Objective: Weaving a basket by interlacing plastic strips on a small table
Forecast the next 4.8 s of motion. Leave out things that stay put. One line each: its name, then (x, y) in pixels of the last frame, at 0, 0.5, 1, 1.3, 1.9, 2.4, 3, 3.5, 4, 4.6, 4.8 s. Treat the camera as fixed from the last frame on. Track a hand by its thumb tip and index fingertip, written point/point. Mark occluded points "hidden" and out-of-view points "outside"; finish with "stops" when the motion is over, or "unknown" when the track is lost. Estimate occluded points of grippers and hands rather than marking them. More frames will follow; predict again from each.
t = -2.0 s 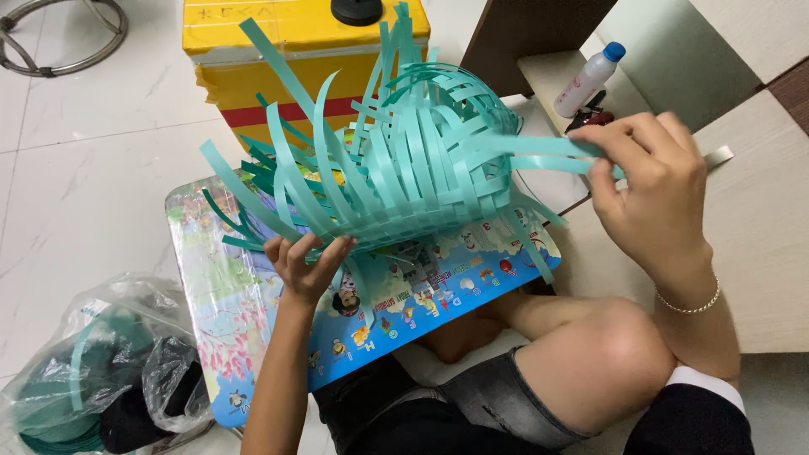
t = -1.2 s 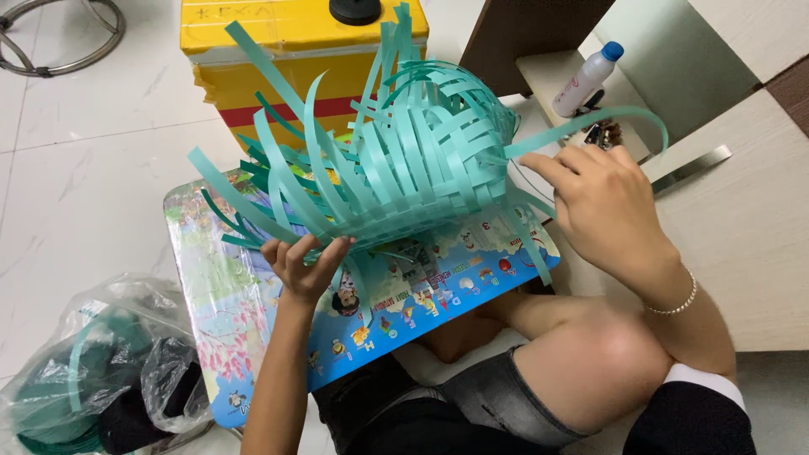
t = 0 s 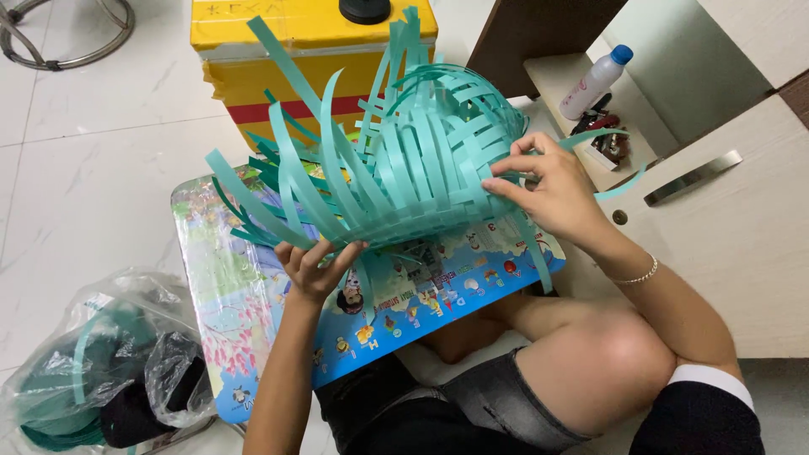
long teal plastic strip: (607, 133) (637, 121) (619, 149) (605, 169) (595, 171) (597, 179) (598, 160) (559, 170) (463, 171) (337, 214) (309, 251)
left hand: (350, 235)/(360, 243) (352, 237)/(359, 244) (353, 239)/(365, 249) (361, 241)/(360, 246) (389, 228)/(365, 207) (470, 167)/(468, 161) (472, 169)/(463, 174) (455, 169)/(448, 174) (368, 175)/(359, 177) (222, 241)/(225, 251) (163, 292)/(162, 294)
right hand: (492, 184)/(491, 174) (521, 172)/(513, 173) (508, 181)/(491, 186) (490, 190)/(491, 188) (483, 175)/(491, 180) (494, 171)/(496, 177) (487, 172)/(492, 181) (535, 183)/(557, 153) (558, 139)/(562, 103) (464, 177)/(448, 167) (436, 199)/(424, 187)

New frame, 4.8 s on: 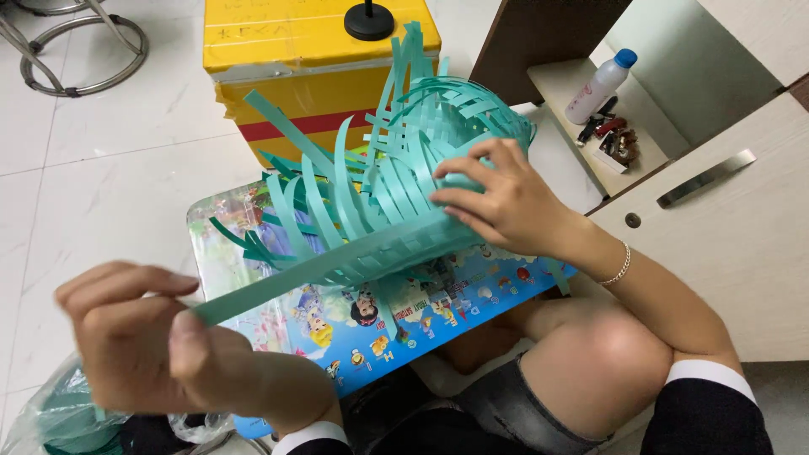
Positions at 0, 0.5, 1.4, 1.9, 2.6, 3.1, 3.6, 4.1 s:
long teal plastic strip: (322, 264) (357, 204) (378, 193) (317, 202) (309, 192) (306, 115) (332, 144) (328, 237)
left hand: (184, 308)/(183, 310) (432, 309)/(430, 293) (460, 188)/(460, 182) (455, 188)/(457, 182) (429, 177)/(423, 179) (442, 198)/(433, 193) (429, 182)/(445, 200) (434, 165)/(453, 172)
right hand: (444, 209)/(432, 197) (458, 188)/(454, 186) (480, 167)/(466, 167) (470, 172)/(459, 173) (470, 166)/(462, 178) (469, 153)/(466, 168) (461, 165)/(462, 170) (457, 210)/(472, 197)

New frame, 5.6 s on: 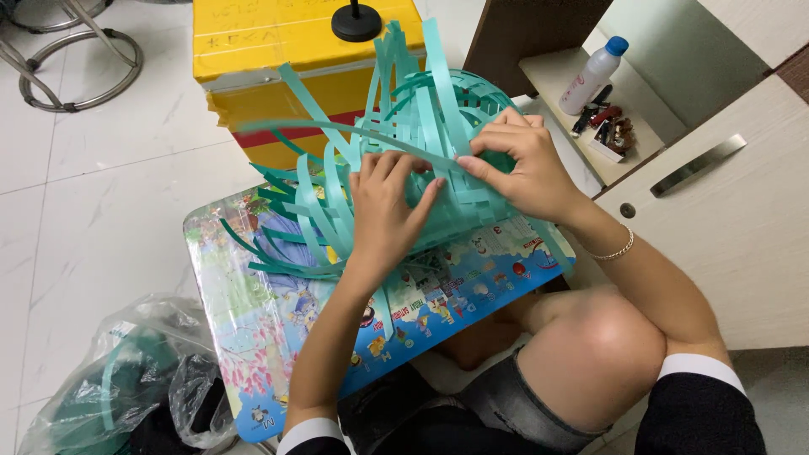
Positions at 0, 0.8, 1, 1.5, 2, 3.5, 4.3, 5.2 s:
long teal plastic strip: (348, 129) (329, 190) (338, 217) (328, 240) (343, 262) (349, 175) (362, 128) (352, 130)
left hand: (440, 181)/(427, 173) (449, 181)/(427, 161) (446, 190)/(449, 172) (430, 193)/(448, 179) (456, 217)/(465, 189) (452, 195)/(428, 196) (461, 182)/(447, 187) (442, 175)/(439, 165)
right hand: (457, 157)/(474, 166) (463, 157)/(472, 162) (465, 147)/(471, 155) (463, 157)/(465, 148) (466, 156)/(466, 148) (453, 176)/(464, 168) (472, 143)/(485, 144) (470, 148)/(490, 157)

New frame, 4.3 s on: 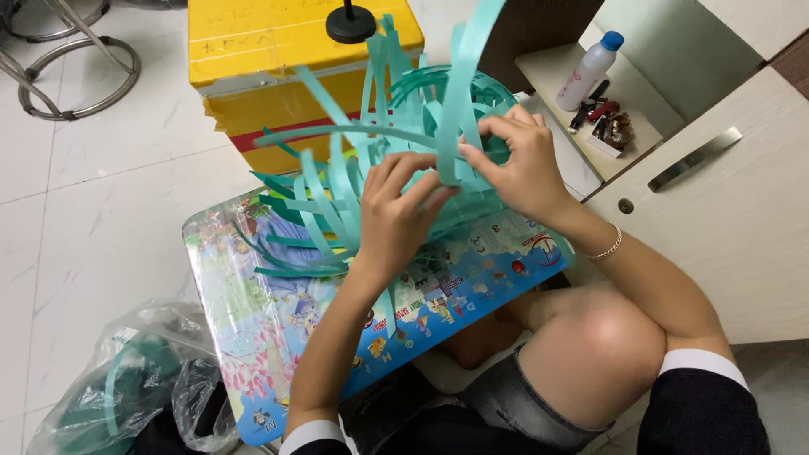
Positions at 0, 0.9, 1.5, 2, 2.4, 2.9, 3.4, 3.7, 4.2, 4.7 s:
long teal plastic strip: (354, 129) (344, 132) (332, 180) (363, 163) (348, 153) (337, 240) (346, 255) (346, 254) (352, 210) (344, 195)
left hand: (454, 181)/(439, 187) (435, 174)/(432, 164) (433, 190)/(423, 152) (386, 170)/(350, 106) (454, 206)/(428, 199) (453, 198)/(438, 172) (449, 197)/(441, 166) (450, 195)/(446, 167) (465, 190)/(463, 193) (445, 177)/(453, 166)
right hand: (464, 141)/(477, 142) (462, 146)/(482, 155) (463, 165)/(477, 173) (463, 167)/(479, 169) (469, 174)/(486, 173) (469, 159)/(481, 155) (472, 159)/(481, 164) (474, 188)/(475, 166) (479, 180)/(476, 161) (477, 180)/(477, 162)

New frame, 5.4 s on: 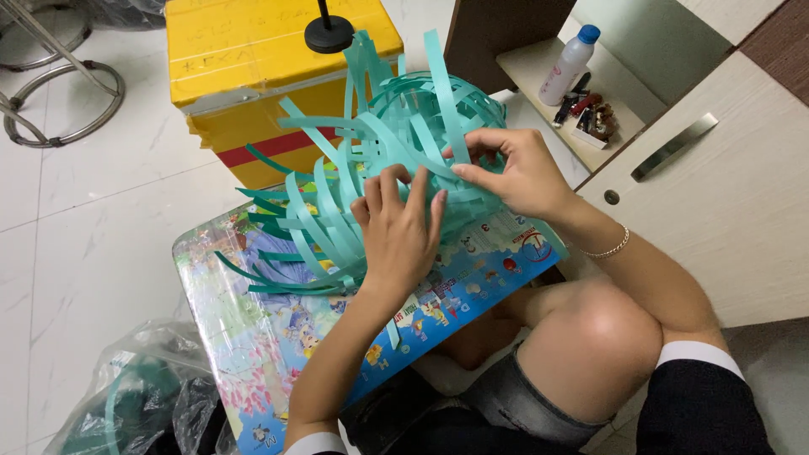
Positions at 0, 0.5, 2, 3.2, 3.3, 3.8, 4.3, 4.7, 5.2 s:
long teal plastic strip: (354, 125) (315, 127) (316, 212) (331, 222) (331, 222) (327, 226) (325, 244) (322, 247) (319, 247)
left hand: (441, 192)/(423, 175) (437, 187)/(434, 170) (440, 190)/(434, 198) (437, 186)/(431, 185) (437, 186)/(433, 186) (436, 185)/(432, 187) (439, 184)/(427, 176) stops
right hand: (451, 171)/(456, 163) (455, 166)/(464, 163) (451, 161)/(442, 162) (473, 221)/(463, 136) (475, 217)/(466, 133) (476, 210)/(464, 139) (471, 206)/(466, 138) stops

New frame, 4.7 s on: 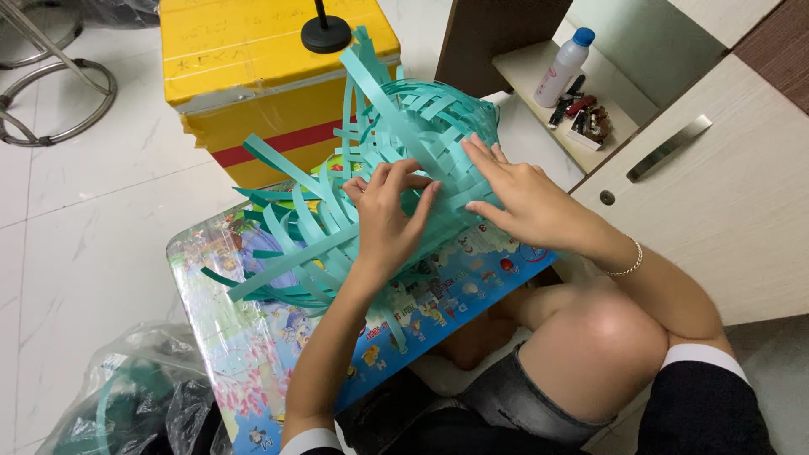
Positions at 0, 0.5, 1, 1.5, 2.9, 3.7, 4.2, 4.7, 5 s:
long teal plastic strip: (322, 245) (318, 245) (317, 261) (327, 260) (314, 275) (309, 285) (309, 277) stops
left hand: (438, 181)/(426, 175) (432, 182)/(421, 175) (429, 186)/(418, 180) (439, 190)/(425, 180) (422, 186)/(405, 175) (427, 206)/(407, 171) (423, 197)/(405, 169) (418, 189)/(399, 162) (413, 184)/(392, 167)
right hand: (471, 205)/(462, 139) (468, 202)/(461, 139) (470, 208)/(459, 154) (537, 422)/(518, 446) (432, 330)/(429, 334) (446, 232)/(450, 214) (459, 228)/(457, 224) (445, 230)/(442, 225) (457, 290)/(460, 264)

